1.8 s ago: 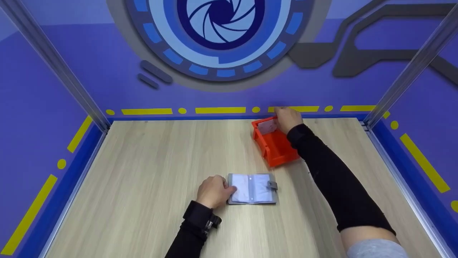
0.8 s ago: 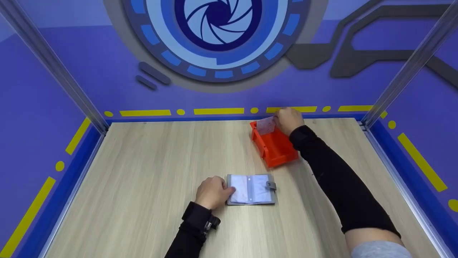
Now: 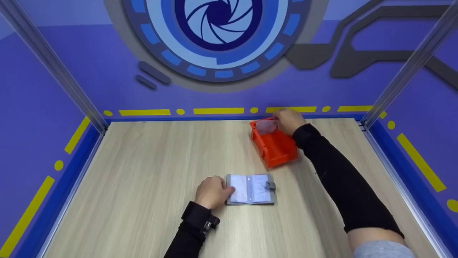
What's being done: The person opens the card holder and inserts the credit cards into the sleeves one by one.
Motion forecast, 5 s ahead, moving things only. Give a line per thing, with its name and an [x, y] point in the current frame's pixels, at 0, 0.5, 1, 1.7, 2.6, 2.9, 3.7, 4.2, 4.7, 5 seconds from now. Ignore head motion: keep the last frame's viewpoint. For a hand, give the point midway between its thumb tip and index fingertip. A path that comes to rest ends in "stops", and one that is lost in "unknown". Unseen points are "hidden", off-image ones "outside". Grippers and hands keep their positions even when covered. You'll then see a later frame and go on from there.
white card with red print: [266, 126] [267, 125] [278, 112] [257, 151] [255, 186] [253, 187] [252, 186] [249, 187] [246, 188] [244, 188]
right hand: [277, 124] [277, 123] [287, 124] [268, 165] [269, 197] [268, 198] [265, 199] [263, 199] [258, 200] [257, 200]

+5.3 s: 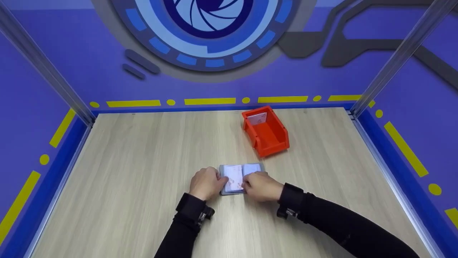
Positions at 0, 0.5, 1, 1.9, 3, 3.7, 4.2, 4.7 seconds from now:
right hand: [247, 190] [245, 190] [256, 168] [258, 170] [259, 170] [242, 164] [233, 168] [233, 169]

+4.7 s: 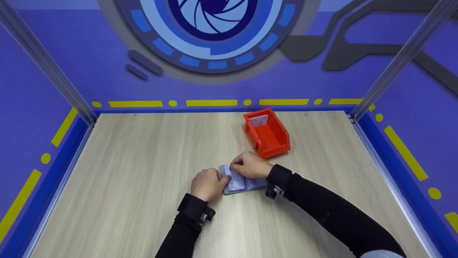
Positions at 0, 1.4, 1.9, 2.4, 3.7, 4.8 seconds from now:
white card with red print: [258, 120] [259, 121] [258, 121] [259, 120] [265, 102] [255, 131]
right hand: [234, 170] [271, 117] [270, 112] [269, 111] [279, 107] [271, 140]

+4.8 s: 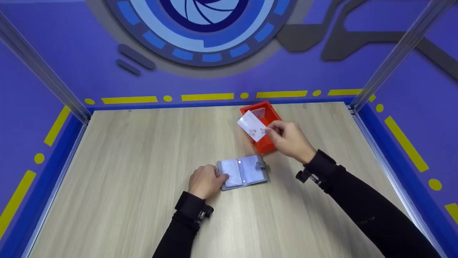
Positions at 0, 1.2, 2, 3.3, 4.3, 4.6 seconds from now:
white card with red print: [252, 126] [247, 166] [239, 170] [233, 171] [229, 172] [232, 175]
right hand: [268, 135] [263, 173] [255, 178] [248, 179] [244, 182] [247, 173]

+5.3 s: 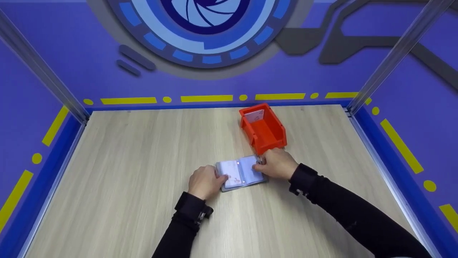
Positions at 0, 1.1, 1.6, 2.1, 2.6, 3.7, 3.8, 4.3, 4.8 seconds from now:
gray card holder: [241, 173] [241, 175] [242, 175] [238, 177] [232, 178] [231, 177] stops
left hand: [225, 181] [225, 182] [226, 183] [226, 182] [216, 177] [222, 176] [222, 177] stops
right hand: [263, 171] [268, 168] [266, 165] [250, 164] [233, 168] [239, 181] [241, 180] [241, 174] [239, 170]

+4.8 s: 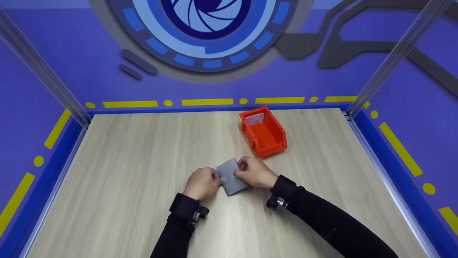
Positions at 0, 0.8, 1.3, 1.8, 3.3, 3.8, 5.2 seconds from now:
gray card holder: [232, 177] [241, 159] [228, 178] [235, 179] [234, 180] stops
left hand: [223, 184] [220, 179] [217, 179] [220, 182] [222, 178] [223, 186] [226, 194]
right hand: [239, 173] [243, 163] [229, 184] [241, 175] [248, 187] [251, 186] [239, 183]

